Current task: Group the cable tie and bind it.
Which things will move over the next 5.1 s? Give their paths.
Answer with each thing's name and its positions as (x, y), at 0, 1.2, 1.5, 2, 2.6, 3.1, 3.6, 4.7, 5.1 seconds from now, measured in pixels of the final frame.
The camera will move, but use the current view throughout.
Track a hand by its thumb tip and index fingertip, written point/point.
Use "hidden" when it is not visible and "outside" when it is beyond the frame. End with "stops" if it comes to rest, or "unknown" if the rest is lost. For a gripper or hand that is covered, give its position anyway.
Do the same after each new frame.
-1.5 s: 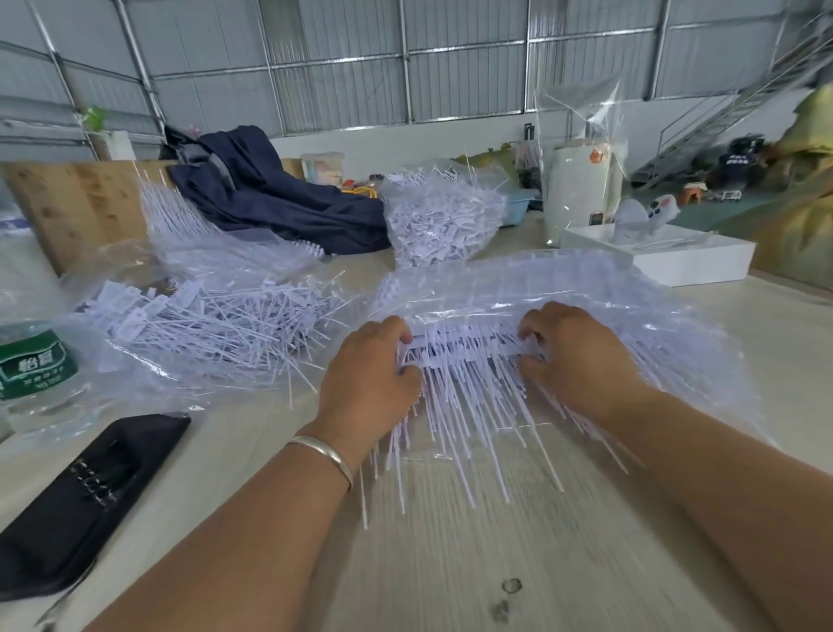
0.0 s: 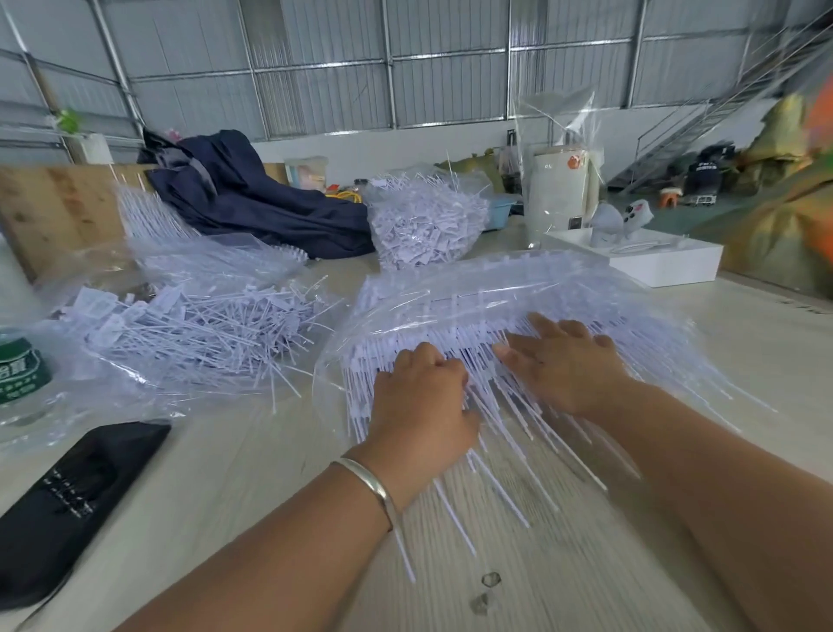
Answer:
strip of white cable ties: (475, 391) (502, 431) (499, 397) (508, 389) (515, 386) (507, 337) (490, 306) (493, 344) (470, 367)
left hand: (473, 402)/(467, 376) (495, 448)/(492, 440) (476, 405)/(458, 412) (476, 391)/(428, 416) (477, 390)/(466, 386) (450, 340)/(423, 352) (412, 277)/(404, 328) (397, 346)/(392, 362) (406, 349)/(411, 354)
right hand: (497, 342)/(499, 331) (493, 344)/(495, 330) (500, 311)/(527, 339) (511, 344)/(497, 353) (499, 312)/(499, 352) (519, 276)/(536, 343) (550, 237)/(627, 257) (542, 280)/(525, 280) (429, 331)/(450, 347)

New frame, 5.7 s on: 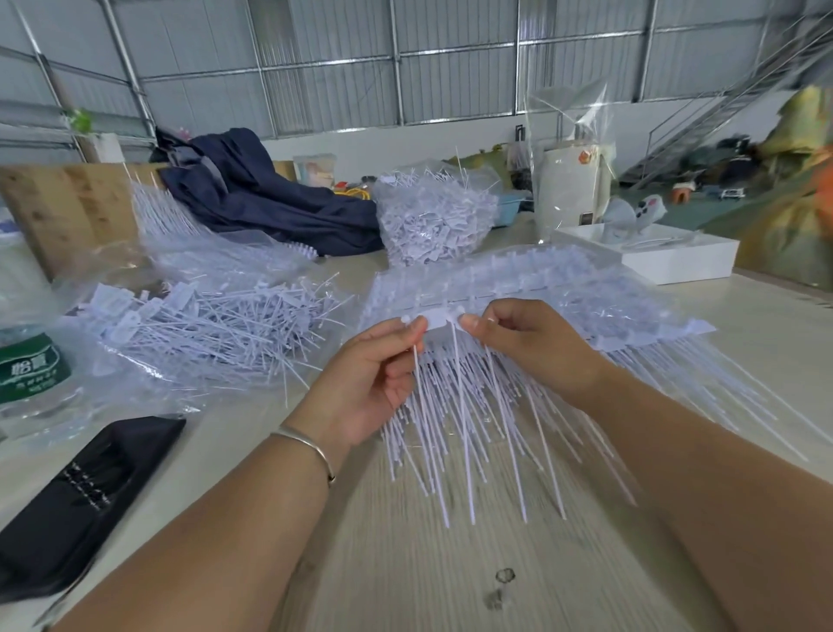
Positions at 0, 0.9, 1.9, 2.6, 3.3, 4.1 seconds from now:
strip of white cable ties: (475, 352) (471, 368) (469, 378) (456, 350) (474, 334) (470, 341)
bunch of separated white cable ties: hidden hidden hidden (391, 390) (379, 339) (385, 333)
left hand: (428, 329)/(418, 334) (439, 347)/(433, 349) (435, 386)/(430, 391) (424, 292)/(436, 339) (433, 325)/(418, 333) (437, 321)/(427, 339)
right hand: (460, 315)/(499, 341) (453, 330)/(458, 337) (460, 353)/(464, 361) (467, 325)/(471, 333) (470, 304)/(509, 330) (458, 309)/(471, 327)

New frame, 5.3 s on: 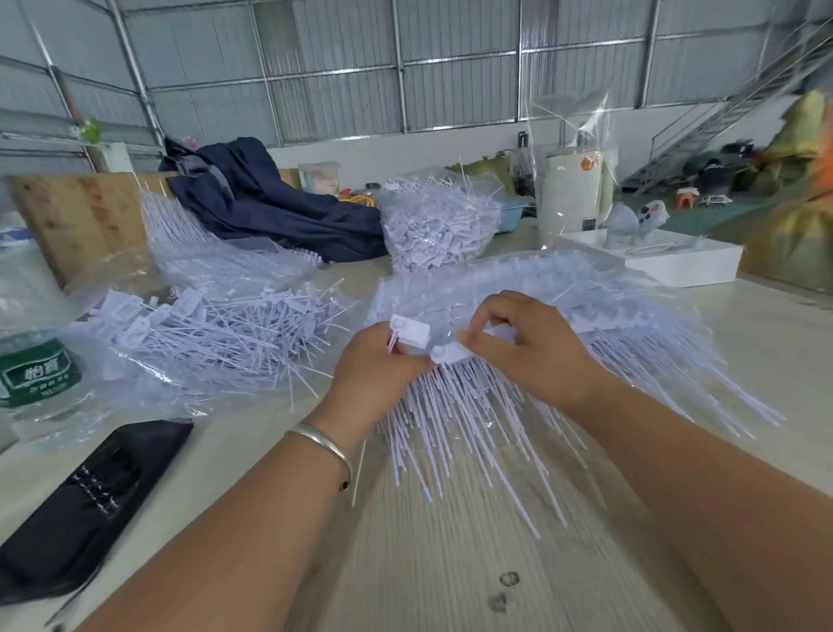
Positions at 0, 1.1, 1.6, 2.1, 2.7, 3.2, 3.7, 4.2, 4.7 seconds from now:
strip of white cable ties: (466, 354) (484, 335) (481, 344) (474, 354) (489, 374) (513, 331) (469, 359) (480, 342) (481, 341)
bunch of separated white cable ties: (401, 341) (388, 338) (383, 340) (392, 343) (438, 357) (377, 342) (396, 351) (385, 345) (394, 336)
left hand: (434, 352)/(425, 346) (447, 315)/(418, 332) (452, 319)/(433, 341) (446, 335)/(436, 352) (462, 369)/(446, 381) (402, 353)/(394, 360) (426, 319)/(430, 369) (443, 346)/(421, 360) (450, 322)/(422, 336)
right hand: (457, 331)/(474, 339) (475, 307)/(487, 331) (472, 316)/(483, 334) (460, 330)/(460, 330) (482, 344)/(486, 356) (498, 300)/(504, 312) (463, 319)/(485, 345) (479, 311)/(505, 339) (463, 307)/(496, 334)

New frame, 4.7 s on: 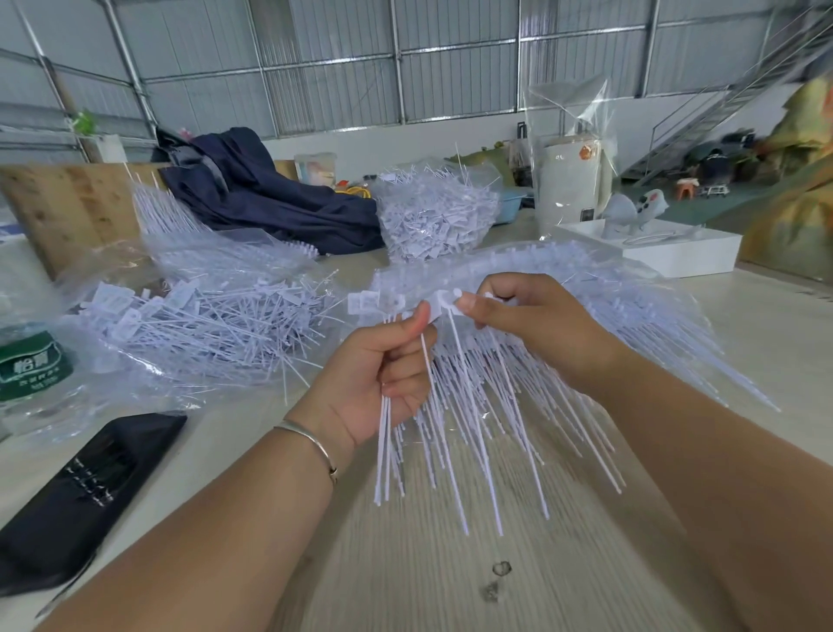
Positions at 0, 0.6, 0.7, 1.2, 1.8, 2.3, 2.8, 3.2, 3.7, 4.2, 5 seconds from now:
strip of white cable ties: (475, 331) (475, 322) (479, 325) (481, 345) (488, 395) (509, 408) (488, 303) (473, 340) (472, 340) (476, 359) (478, 356)
bunch of separated white cable ties: (387, 326) (379, 331) (388, 335) (388, 337) (415, 348) (428, 372) (375, 333) (382, 334) (376, 330) (398, 336) (391, 342)
left hand: (443, 311)/(414, 326) (442, 325)/(423, 332) (450, 333)/(433, 343) (450, 341)/(441, 352) (463, 405)/(451, 398) (420, 391)/(417, 389) (431, 337)/(406, 344) (418, 302)/(415, 345) (436, 332)/(428, 339) (449, 334)/(445, 344) (444, 357)/(428, 361)
right hand: (456, 296)/(491, 324) (466, 295)/(479, 287) (467, 302)/(474, 302) (475, 325)/(475, 332) (479, 365)/(505, 368) (482, 370)/(506, 373) (485, 275)/(518, 305) (476, 312)/(498, 329) (463, 318)/(501, 339) (444, 336)/(459, 350) (469, 330)/(465, 332)

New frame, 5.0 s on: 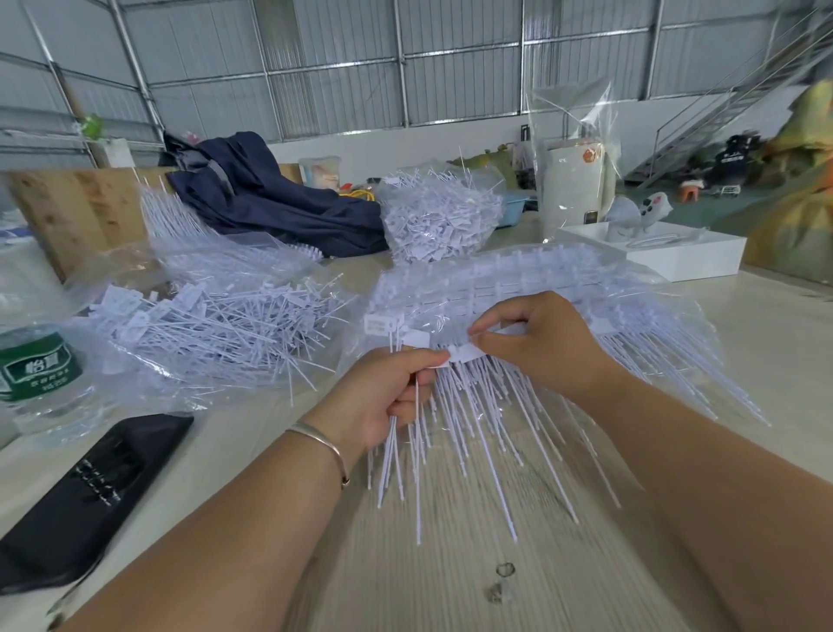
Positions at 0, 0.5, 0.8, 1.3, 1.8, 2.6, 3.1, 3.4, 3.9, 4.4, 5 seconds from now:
strip of white cable ties: (482, 358) (487, 365) (519, 374) (493, 341) (488, 345) (488, 319) (489, 359) (489, 357) (496, 364) (507, 387) (495, 333)
bunch of separated white cable ties: (396, 344) (405, 344) (402, 336) (391, 341) (393, 339) (401, 324) (410, 343) (409, 340) (416, 338) (443, 346) (408, 333)
left hand: (448, 359)/(432, 364) (455, 375)/(440, 373) (460, 359)/(453, 362) (430, 326)/(432, 360) (450, 355)/(435, 352) (460, 329)/(455, 335) (460, 359)/(455, 367) (456, 348)/(456, 354) (461, 365)/(461, 367) (476, 394)/(467, 388) (436, 339)/(421, 351)
right hand: (473, 333)/(469, 334) (480, 344)/(481, 352) (503, 351)/(511, 359) (483, 304)/(512, 336) (490, 329)/(493, 337) (474, 293)/(495, 292) (470, 329)/(479, 340) (476, 328)/(484, 352) (471, 347)/(474, 346) (467, 363)/(486, 374) (502, 314)/(502, 328)

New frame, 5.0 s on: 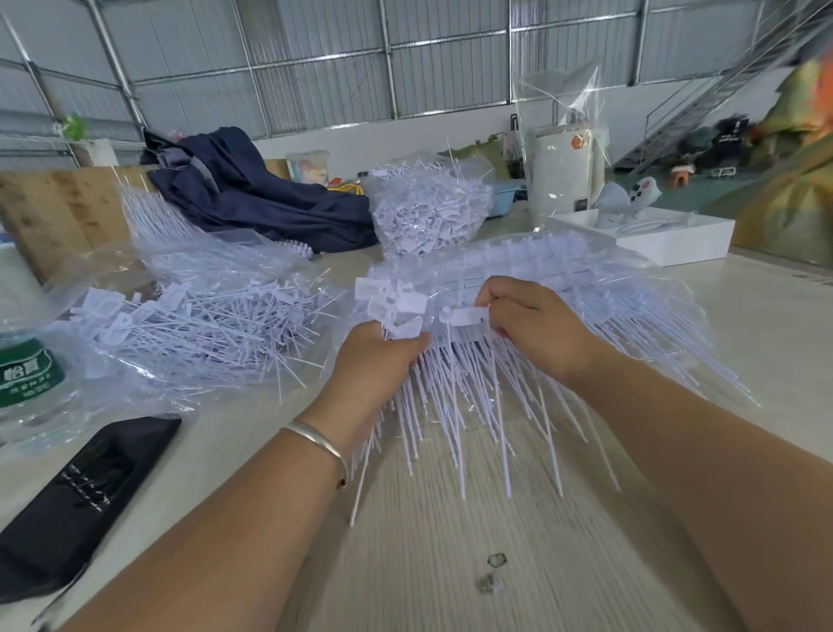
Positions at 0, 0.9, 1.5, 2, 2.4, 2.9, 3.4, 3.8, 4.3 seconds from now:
strip of white cable ties: (484, 323) (466, 327) (466, 322) (476, 329) (498, 352) (483, 319) (474, 336) (457, 313) (466, 321)
bunch of separated white cable ties: (396, 326) (382, 316) (371, 309) (393, 317) (422, 321) (394, 325) (398, 322) (384, 314) (405, 322)
left hand: (425, 331)/(410, 344) (429, 312)/(424, 322) (432, 307)/(416, 314) (443, 330)/(434, 339) (463, 368)/(450, 356) (442, 348)/(424, 353) (460, 324)/(450, 341) (435, 316)/(406, 327) (455, 327)/(457, 337)
right hand: (491, 304)/(491, 318) (449, 301)/(479, 318) (450, 297)/(481, 315) (471, 305)/(461, 308) (497, 317)/(481, 327) (496, 302)/(491, 313) (480, 320)/(470, 320) (474, 315)/(477, 313) (452, 309)/(455, 301)

